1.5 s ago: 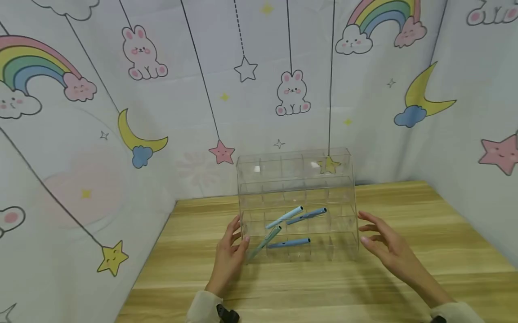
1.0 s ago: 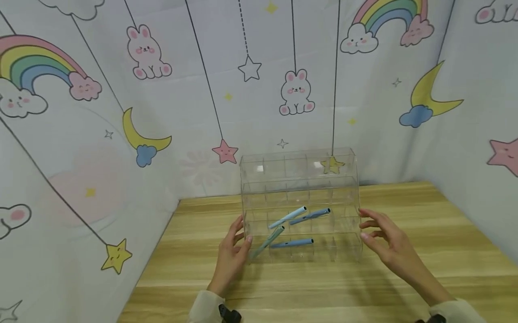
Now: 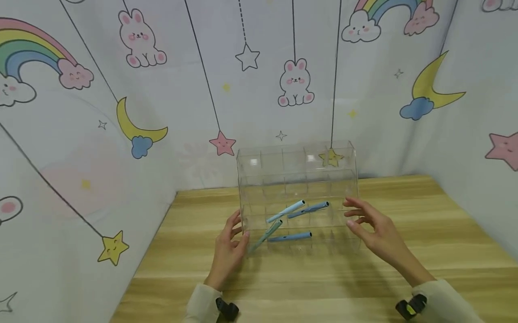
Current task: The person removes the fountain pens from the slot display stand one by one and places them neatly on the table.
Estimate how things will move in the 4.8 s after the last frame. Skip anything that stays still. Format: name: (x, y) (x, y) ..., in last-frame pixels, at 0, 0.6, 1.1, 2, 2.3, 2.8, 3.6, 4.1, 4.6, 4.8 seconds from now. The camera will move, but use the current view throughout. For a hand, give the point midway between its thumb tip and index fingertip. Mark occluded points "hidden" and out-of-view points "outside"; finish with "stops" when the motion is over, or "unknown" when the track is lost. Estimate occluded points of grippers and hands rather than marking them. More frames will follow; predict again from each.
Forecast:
right hand: (341, 209) (336, 205) (329, 204) (323, 202) (321, 204) (321, 204) (318, 202) (319, 202) (323, 200) (324, 199)

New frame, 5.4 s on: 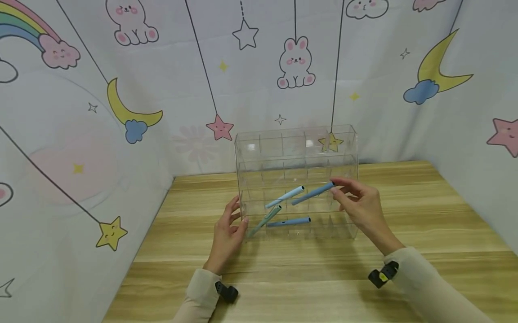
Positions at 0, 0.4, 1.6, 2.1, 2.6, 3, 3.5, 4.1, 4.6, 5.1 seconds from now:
blue fountain pen: (313, 193) (317, 191) (324, 189) (327, 188) (331, 187) (334, 187) (337, 188) (345, 185) (351, 182) (359, 185)
right hand: (326, 184) (331, 181) (340, 179) (344, 178) (347, 178) (351, 179) (353, 178) (362, 175) (368, 171) (374, 168)

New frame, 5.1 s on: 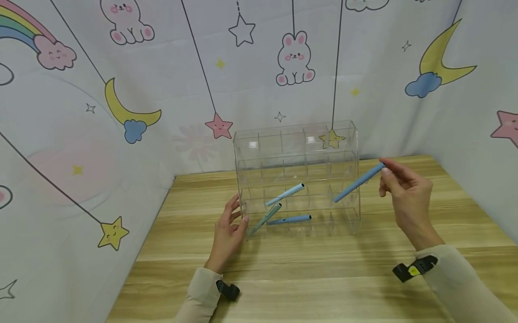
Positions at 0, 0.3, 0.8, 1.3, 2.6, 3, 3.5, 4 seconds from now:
blue fountain pen: (359, 182) (363, 186) (369, 189) (370, 191) (371, 196) (371, 198) (370, 202) (368, 206)
right hand: (374, 165) (374, 165) (373, 166) (373, 166) (369, 171) (369, 173) (366, 176) (363, 180)

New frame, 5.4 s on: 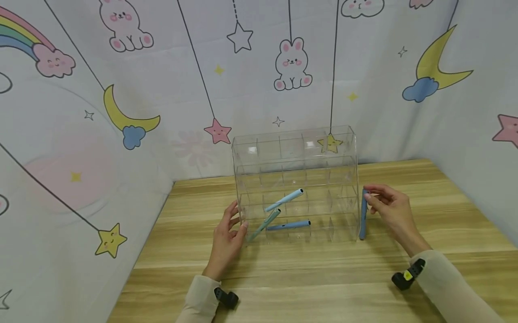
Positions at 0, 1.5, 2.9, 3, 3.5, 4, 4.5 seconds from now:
blue fountain pen: (363, 214) (362, 218) (361, 222) (361, 222) (361, 229) stops
right hand: (357, 191) (355, 193) (352, 196) (351, 197) (350, 200) stops

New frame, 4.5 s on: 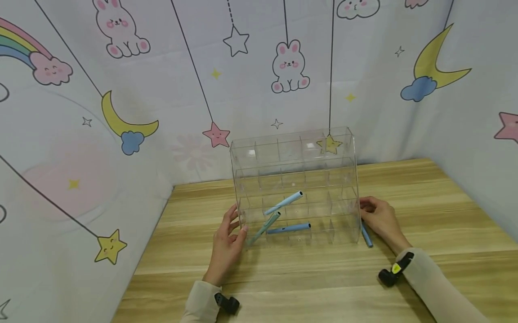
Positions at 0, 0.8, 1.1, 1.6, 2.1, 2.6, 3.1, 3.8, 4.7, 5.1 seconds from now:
right hand: (349, 203) (366, 195) (373, 193) (366, 194) (361, 196) (357, 198) (354, 199) (343, 205) (317, 218) (313, 220)

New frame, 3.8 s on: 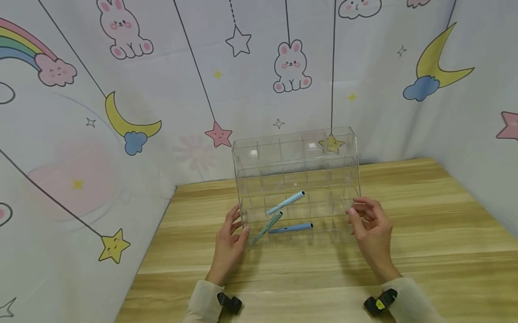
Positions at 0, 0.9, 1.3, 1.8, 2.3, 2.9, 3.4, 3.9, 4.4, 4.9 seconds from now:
blue fountain pen: (291, 228) (291, 228) (291, 228) (291, 228) (291, 228) (293, 228) (298, 226) (319, 218) (325, 216) (333, 212)
right hand: (345, 205) (319, 218) (315, 220) (309, 223) (306, 224) (304, 224) (309, 217) (327, 208) (334, 203) (340, 198)

